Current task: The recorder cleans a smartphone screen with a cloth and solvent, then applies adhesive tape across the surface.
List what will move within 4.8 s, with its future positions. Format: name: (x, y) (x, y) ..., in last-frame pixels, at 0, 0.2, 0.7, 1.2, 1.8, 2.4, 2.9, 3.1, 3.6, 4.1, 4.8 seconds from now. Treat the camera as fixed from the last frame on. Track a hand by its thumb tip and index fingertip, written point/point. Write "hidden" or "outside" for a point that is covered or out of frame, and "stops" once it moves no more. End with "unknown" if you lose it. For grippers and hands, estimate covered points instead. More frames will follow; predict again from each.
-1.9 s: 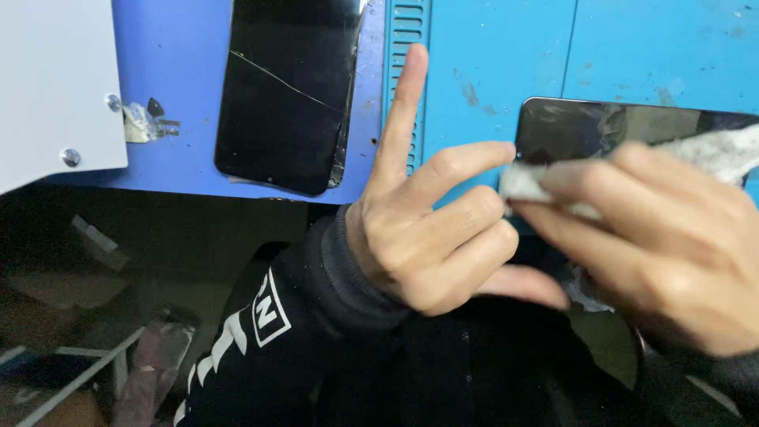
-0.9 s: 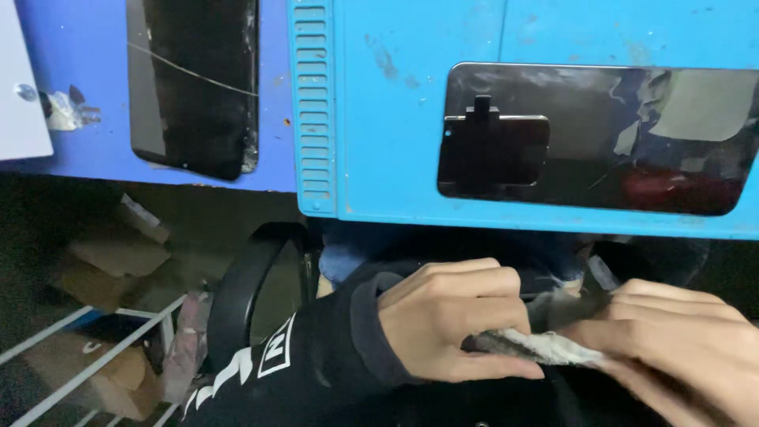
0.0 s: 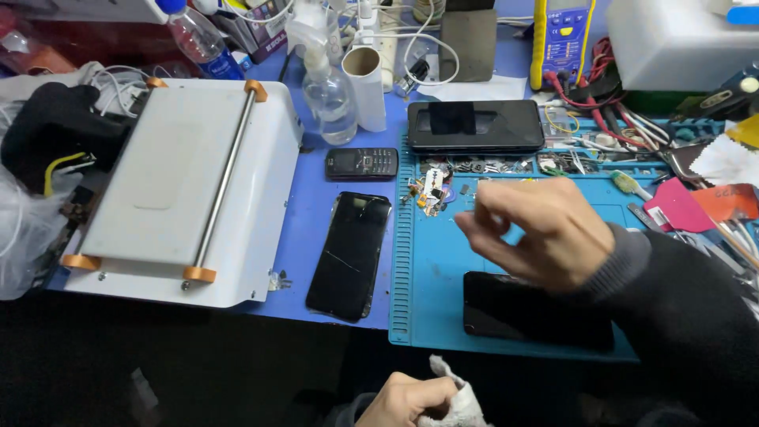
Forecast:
grey-white cleaning cloth: (455, 401) (439, 393) (392, 381) (371, 413) outside (388, 412) (402, 404) (412, 396) (421, 385) (457, 387) (533, 395)
clear spray bottle: (328, 95) (328, 95) (329, 86) (440, 284) outside (483, 414) (337, 83) (332, 100) (328, 97) (335, 99) (335, 99)
left hand: (457, 418)/(452, 408) (444, 421)/(442, 407) (387, 382)/(397, 363) (324, 379)/(358, 367) (362, 410)/(401, 403) (364, 389)/(398, 388) (385, 383)/(413, 382) (392, 383)/(416, 378) (394, 376)/(416, 369) (444, 390)/(461, 378) (542, 378)/(535, 349)
right hand: (466, 237)/(486, 226) (327, 120)/(346, 9) (312, 87)/(313, 10) (411, 296)/(409, 264) outside outside/(444, 397) (339, 42)/(345, 55) (306, 46)/(305, 52) (295, 60)/(302, 13) outside/(427, 345) outside/(544, 417)

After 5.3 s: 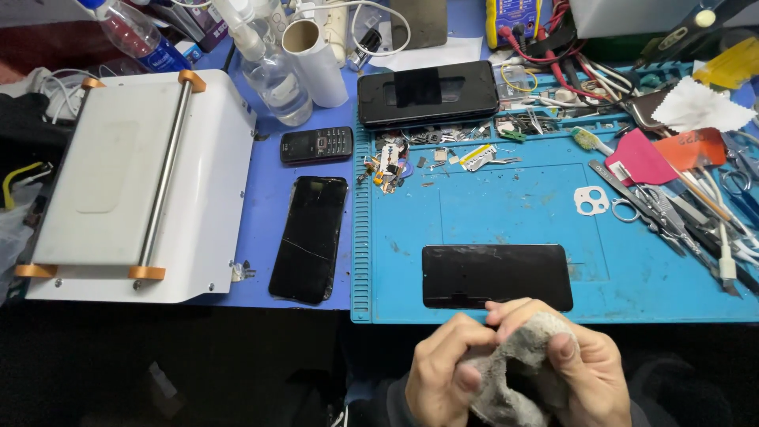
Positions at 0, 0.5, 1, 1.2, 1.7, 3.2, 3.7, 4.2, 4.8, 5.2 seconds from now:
grey-white cleaning cloth: (522, 368) (562, 367) (699, 374) (673, 368) (655, 364) (636, 339) (549, 339) (499, 339) (515, 342) (586, 343)
left hand: (490, 356)/(492, 338) (521, 412)/(502, 383) (473, 351)/(447, 289) (464, 340)/(449, 286) (433, 299)/(459, 280) (423, 298)/(431, 270) (423, 303)/(428, 274) (426, 305)/(427, 277) stops
right hand: (559, 345)/(504, 342) (566, 390)/(552, 354) (717, 390)/(688, 341) (695, 384)/(662, 333) (660, 383)/(631, 333) (625, 348)/(598, 313) (559, 358)/(541, 322) (515, 359)/(494, 327) (508, 360)/(490, 327) (540, 375)/(503, 328)

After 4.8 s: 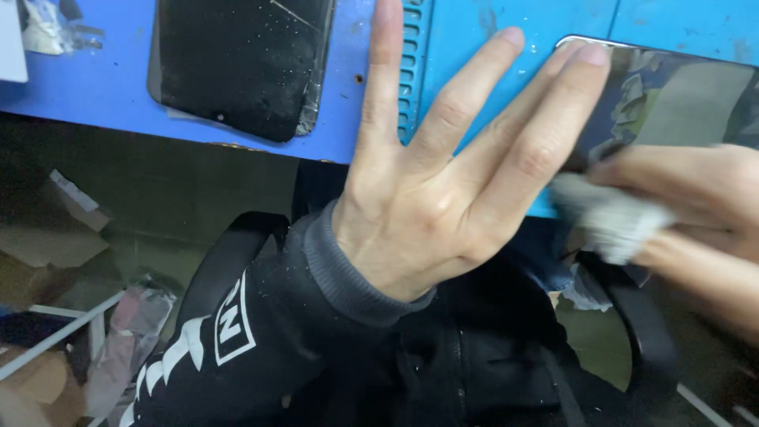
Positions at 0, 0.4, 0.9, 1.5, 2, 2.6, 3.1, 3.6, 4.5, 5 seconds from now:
grey-white cleaning cloth: (607, 218) (726, 237) (707, 252) (596, 235) (572, 186) (532, 172) (547, 172) (546, 197) (589, 109) (587, 117)
left hand: (528, 135)/(577, 64) (518, 143)/(567, 77) (521, 144)/(593, 82) (504, 134)/(582, 69) (502, 148)/(571, 71) (490, 186)/(584, 16) (512, 196)/(587, 23) (490, 206)/(577, 31) (479, 166)/(558, 67) (491, 183)/(570, 57)
right hand: (590, 241)/(564, 188) (616, 262)/(571, 189) (671, 275)/(639, 200) (638, 280)/(600, 220) (609, 233)/(572, 168) (601, 174)/(568, 118) (615, 187)/(576, 123) (620, 203)/(594, 145) (614, 188)/(587, 159) (607, 202)/(582, 152)

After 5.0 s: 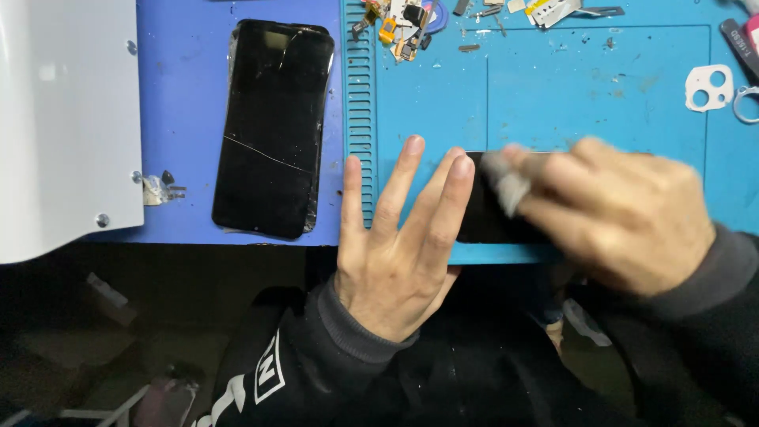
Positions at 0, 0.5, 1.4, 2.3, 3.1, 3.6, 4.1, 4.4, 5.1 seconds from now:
grey-white cleaning cloth: (506, 181) (480, 234) (470, 195) (480, 180) (489, 195) (627, 216) (502, 188) (503, 192) (547, 213)
left hand: (447, 237)/(461, 166) (443, 259)/(452, 162) (457, 263)/(444, 169) (460, 284)/(462, 177) (455, 244)/(453, 203) (446, 219)/(447, 201) (446, 225)/(448, 209) (443, 226)/(447, 211) (469, 247)/(451, 208)
right hand: (535, 240)/(508, 207) (547, 235)/(513, 202) (527, 225)/(498, 185) (541, 220)/(504, 176) (546, 219)/(509, 184) (614, 220)/(593, 186) (552, 211)/(495, 178) (559, 212)/(509, 178) (622, 241)/(602, 213)

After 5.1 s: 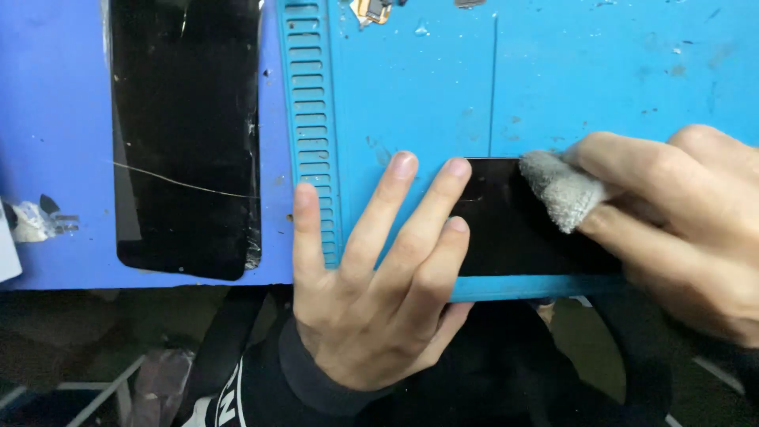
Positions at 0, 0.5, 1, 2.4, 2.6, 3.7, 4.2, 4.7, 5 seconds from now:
grey-white cleaning cloth: (561, 190) (699, 192) (601, 182) (657, 220) (696, 172) (720, 175) (712, 179) (699, 222) (647, 247)
left hand: (474, 270)/(453, 229) (490, 287)/(463, 235) (488, 283)/(464, 237) (472, 313)/(463, 249) (473, 315)/(466, 253) (489, 280)/(482, 226) (482, 279)/(468, 227) (482, 282)/(469, 227) (473, 284)/(464, 233)
right hand: (651, 228)/(629, 192) (680, 219)/(660, 187) (737, 243)/(683, 177) (686, 254)/(677, 211) (707, 240)/(686, 176) (752, 246)/(735, 180) (734, 240)/(721, 163) (708, 276)/(684, 224) (689, 295)/(655, 235)

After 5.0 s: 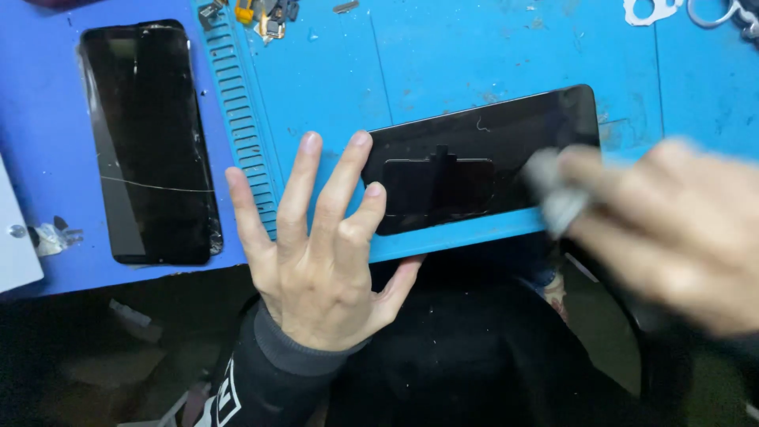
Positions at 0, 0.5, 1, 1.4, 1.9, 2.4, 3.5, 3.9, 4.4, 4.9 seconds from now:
grey-white cleaning cloth: (555, 191) (473, 226) (459, 173) (414, 236) (394, 153) (387, 195) (527, 140) (563, 188) outside outside
left hand: (413, 252)/(374, 202) (405, 255)/(367, 200) (397, 254)/(366, 196) (396, 255)/(361, 201) (406, 245)/(311, 169) (397, 241)/(309, 175) (414, 246)/(308, 174) (420, 250)/(330, 170) (425, 251)/(347, 170) (441, 281)/(407, 199)
right hand: (601, 229)/(555, 178) (514, 235)/(483, 181) (502, 222)/(451, 182) (474, 224)/(450, 203) (443, 203)/(414, 182) (424, 190)/(406, 181) (539, 207)/(503, 163) (604, 225)/(550, 175) (711, 168)/(701, 94) outside

